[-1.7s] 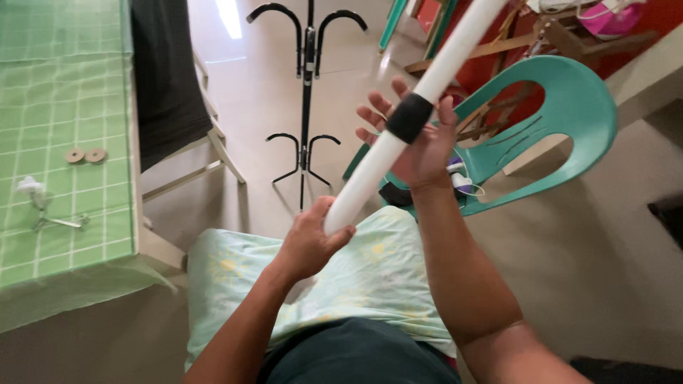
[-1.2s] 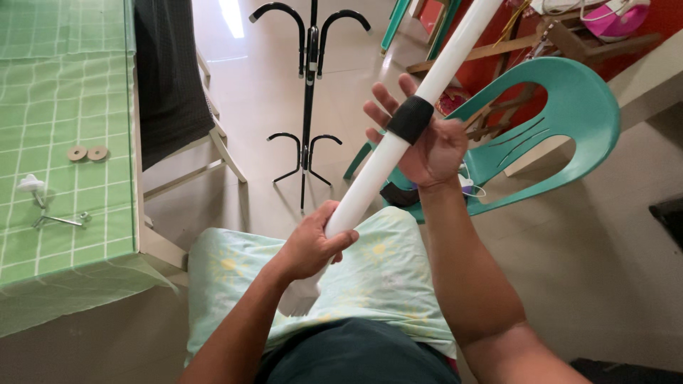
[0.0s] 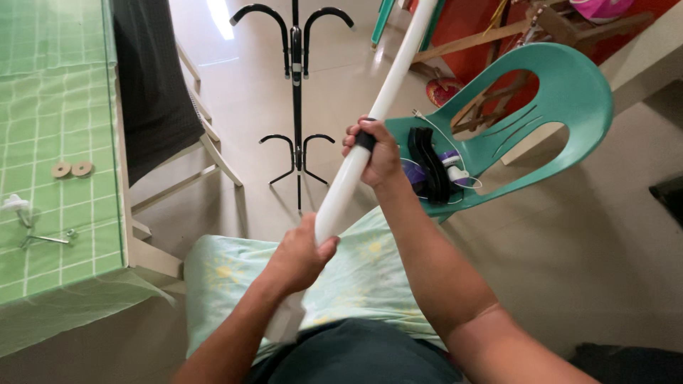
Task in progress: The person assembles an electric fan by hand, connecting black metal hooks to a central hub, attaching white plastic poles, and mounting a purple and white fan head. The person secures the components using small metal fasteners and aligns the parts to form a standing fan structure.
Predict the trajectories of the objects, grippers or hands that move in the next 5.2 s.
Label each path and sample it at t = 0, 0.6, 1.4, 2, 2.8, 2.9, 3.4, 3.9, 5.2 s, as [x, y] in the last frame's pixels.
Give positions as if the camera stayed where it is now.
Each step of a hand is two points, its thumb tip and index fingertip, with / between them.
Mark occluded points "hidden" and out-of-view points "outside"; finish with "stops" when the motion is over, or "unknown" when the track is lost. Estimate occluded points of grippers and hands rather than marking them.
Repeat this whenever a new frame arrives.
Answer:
white fan pole with black collar: [365, 141] [358, 152] [344, 172] [330, 173] [307, 171] [302, 168] [285, 204] stops
curved black fan leg: [389, 193] [389, 193] [395, 179] [404, 157] [377, 137] [356, 147] [325, 183] [352, 214] [354, 122]
left hand: [336, 241]/[321, 227] [291, 288]/[306, 213] [363, 186]/[338, 155] [346, 188]/[325, 155] [327, 185]/[299, 148] [321, 184]/[293, 146] [307, 181]/[278, 144] [310, 185]/[308, 155] [306, 188]/[301, 135]
right hand: [368, 123]/[364, 120] [364, 134]/[352, 146] [390, 200]/[396, 173] [402, 176]/[403, 153] [423, 143]/[401, 114] [403, 148]/[376, 124] [344, 154]/[338, 150] [327, 165]/[317, 178] [326, 167]/[325, 152]

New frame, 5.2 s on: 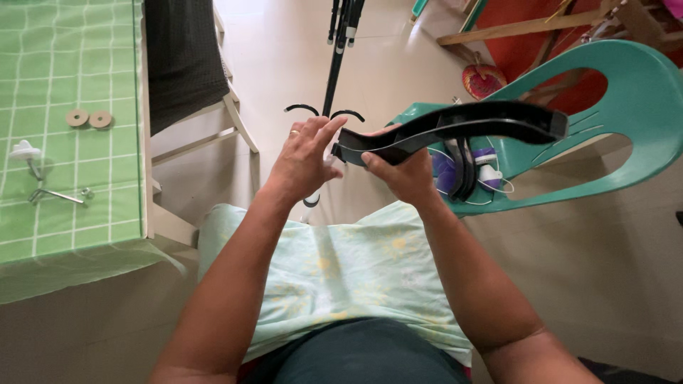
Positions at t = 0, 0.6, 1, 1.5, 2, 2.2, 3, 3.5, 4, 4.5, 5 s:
white fan pole with black collar: [312, 196] [316, 195] [314, 196] [314, 197] [318, 191] [325, 189] [335, 190] [338, 193] [331, 189] [320, 193] [325, 196]
curved black fan leg: [448, 122] [453, 130] [441, 121] [436, 152] [423, 163] [377, 193] [254, 196] [257, 172] [278, 208] [221, 118] [233, 113]
curved black fan leg: [455, 169] [455, 169] [455, 169] [455, 169] [455, 169] [455, 169] [457, 146] [396, 101] [370, 106] [374, 101] [391, 186]
left hand: [338, 176]/[343, 118] [347, 169]/[353, 114] [347, 171]/[354, 112] [345, 167]/[326, 100] [340, 150]/[314, 117] [336, 144]/[319, 110] [337, 162]/[353, 143] [341, 160]/[360, 152] [342, 225]/[307, 191] [305, 167]/[297, 155] [315, 170]/[310, 159]
right hand: [366, 157]/[368, 140] [373, 156]/[379, 140] [368, 158]/[372, 146] [364, 171]/[368, 153] [352, 172]/[364, 154] [344, 200]/[355, 167] [457, 178]/[464, 179] [392, 159]/[408, 137] [361, 157]/[376, 139] [409, 172]/[413, 137] [376, 207]/[370, 161]

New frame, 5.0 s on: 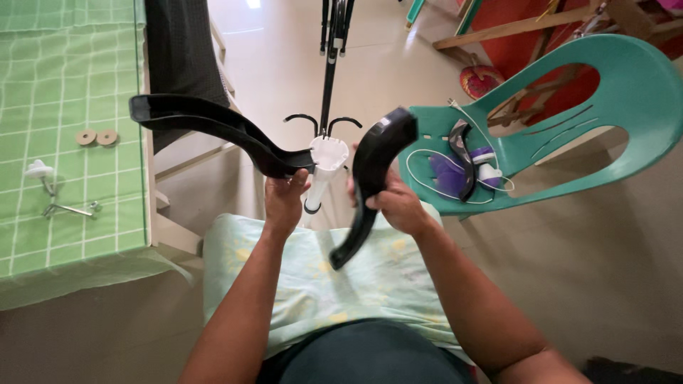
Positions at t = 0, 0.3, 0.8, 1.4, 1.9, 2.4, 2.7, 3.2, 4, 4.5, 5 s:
white fan pole with black collar: [315, 197] [313, 196] [313, 194] [310, 194] [315, 184] [314, 183] [315, 181] [313, 183] [304, 145] [346, 135] [347, 141]
curved black fan leg: [222, 123] [222, 120] [227, 115] [227, 117] [235, 131] [233, 132] [233, 134] [230, 134] [202, 74] [302, 57] [299, 56]
curved black fan leg: [369, 181] [396, 181] [409, 182] [401, 193] [446, 133] [439, 94] [443, 90] [437, 93] [371, 169] [354, 185] [353, 205]
curved black fan leg: [464, 158] [464, 158] [464, 158] [464, 158] [464, 158] [464, 158] [464, 158] [464, 158] [464, 158] [466, 143] [463, 147]
left hand: [303, 173]/[298, 163] [303, 169]/[300, 160] [306, 166]/[303, 158] [303, 164]/[298, 155] [311, 166]/[304, 158] [311, 165]/[302, 155] [312, 166]/[304, 158] [310, 165]/[303, 157] [307, 156]/[278, 142] [338, 146]/[304, 110] [338, 152]/[341, 134]
right hand: [359, 203]/[353, 161] [383, 176]/[404, 131] [403, 163]/[410, 115] [409, 182]/[397, 134] [390, 150]/[391, 145] [375, 143]/[379, 136] [373, 143]/[378, 135] [372, 145]/[376, 138] [316, 185]/[328, 177] [461, 162]/[474, 155] [465, 171]/[477, 167]

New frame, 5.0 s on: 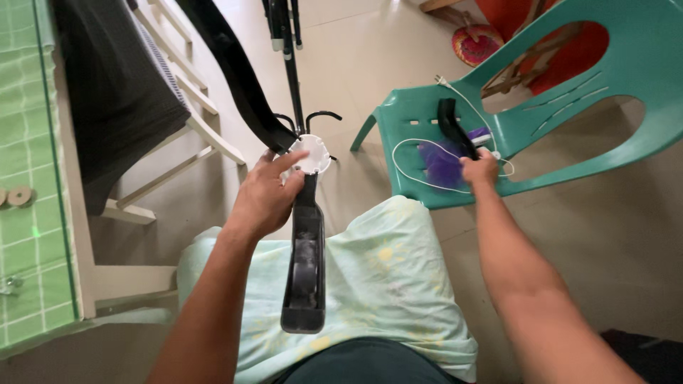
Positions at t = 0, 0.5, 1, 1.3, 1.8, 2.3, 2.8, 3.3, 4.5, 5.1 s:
white fan pole with black collar: [309, 158] [322, 201] [279, 189] [281, 184] [275, 190] [279, 194] [280, 194] [281, 193] [286, 199] [286, 208]
curved black fan leg: [235, 64] [298, 75] [141, 95] [186, 81] [177, 84] [192, 86] [188, 94] [182, 95] [174, 91] [184, 92]
curved black fan leg: [305, 256] [243, 283] [276, 294] [263, 302] [256, 300] [256, 302] [266, 301] [256, 300] [244, 314] [234, 334]
curved black fan leg: [457, 134] [450, 114] [385, 204] [365, 198] [357, 145] [375, 105] [368, 114] [366, 127] [381, 144] [382, 176]
left hand: [298, 173]/[303, 150] [310, 207]/[315, 157] [306, 207]/[270, 130] [310, 204]/[295, 172] [296, 194]/[278, 156] [277, 192]/[283, 149] [273, 193]/[292, 158] [268, 190]/[290, 173] [299, 217]/[290, 176] [297, 222]/[294, 182]
right hand: [461, 159]/[475, 153] [482, 154]/[488, 120] [456, 201]/[440, 170] [457, 173]/[445, 146] [324, 170]/[327, 143] [341, 164]/[347, 141] [338, 167]/[343, 146] [334, 171]/[338, 151] [339, 182]/[339, 162] [336, 199]/[339, 174]

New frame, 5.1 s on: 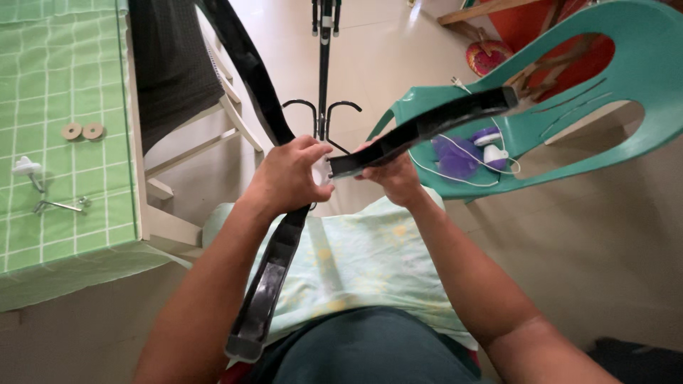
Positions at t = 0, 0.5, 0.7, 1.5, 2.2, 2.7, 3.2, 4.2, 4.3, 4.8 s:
white fan pole with black collar: [320, 173] [320, 199] [348, 185] outside outside outside [430, 40] [345, 138] [345, 130] [345, 141]
curved black fan leg: [245, 62] [184, 56] [164, 3] outside [422, 75] [369, 147] [362, 166] hidden hidden [356, 192]
curved black fan leg: [269, 279] [237, 253] [138, 158] [99, 124] [359, 157] [324, 184] [326, 194] [329, 210] [332, 207] [327, 216]
curved black fan leg: [422, 125] [381, 74] [351, 28] outside [311, 27] [329, 104] [295, 108] hidden hidden hidden
left hand: [329, 186]/[329, 150] [316, 168]/[312, 139] [308, 99]/[297, 66] outside [292, 202]/[294, 196] [328, 109]/[323, 80] [415, 61]/outside [363, 127]/[349, 111] [360, 125]/[348, 113] [346, 155]/[332, 151]
right hand: [362, 171]/[365, 149] [369, 174]/[371, 146] [358, 184]/[365, 166] [441, 35]/[405, 25] outside [356, 84]/[385, 74] [345, 114]/[360, 101] [340, 172]/[342, 151] [348, 178]/[351, 155] [484, 163]/[501, 156]

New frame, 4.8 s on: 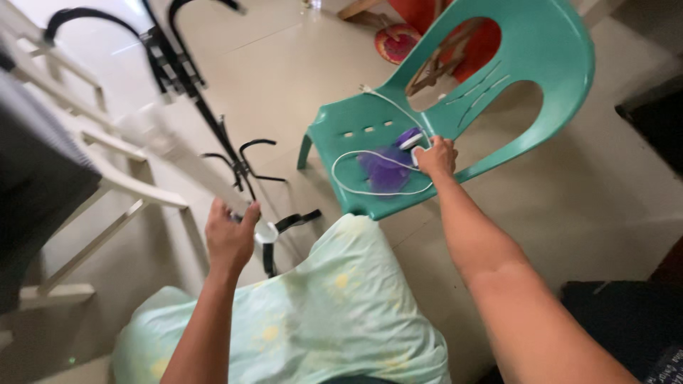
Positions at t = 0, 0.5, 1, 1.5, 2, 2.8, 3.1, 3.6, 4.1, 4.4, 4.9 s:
white fan pole with black collar: [237, 205] [241, 208] [211, 199] stops
purple and white fan head: [417, 148] [415, 147] [420, 85] outside outside outside outside outside outside outside outside
left hand: [255, 206]/[241, 204] [245, 214]/[233, 203] [249, 219]/[209, 193] [164, 317]/[125, 235] outside/[81, 345] outside/[97, 352] outside/[97, 353] outside/[99, 352] outside/[93, 351] [129, 377]/[94, 331] [264, 335]/[206, 263]
right hand: [416, 153]/[431, 140] [410, 164]/[425, 147] [422, 111]/[431, 78] [205, 285]/[113, 263] outside outside outside outside outside [115, 261]/[141, 254] [268, 247]/[271, 210]

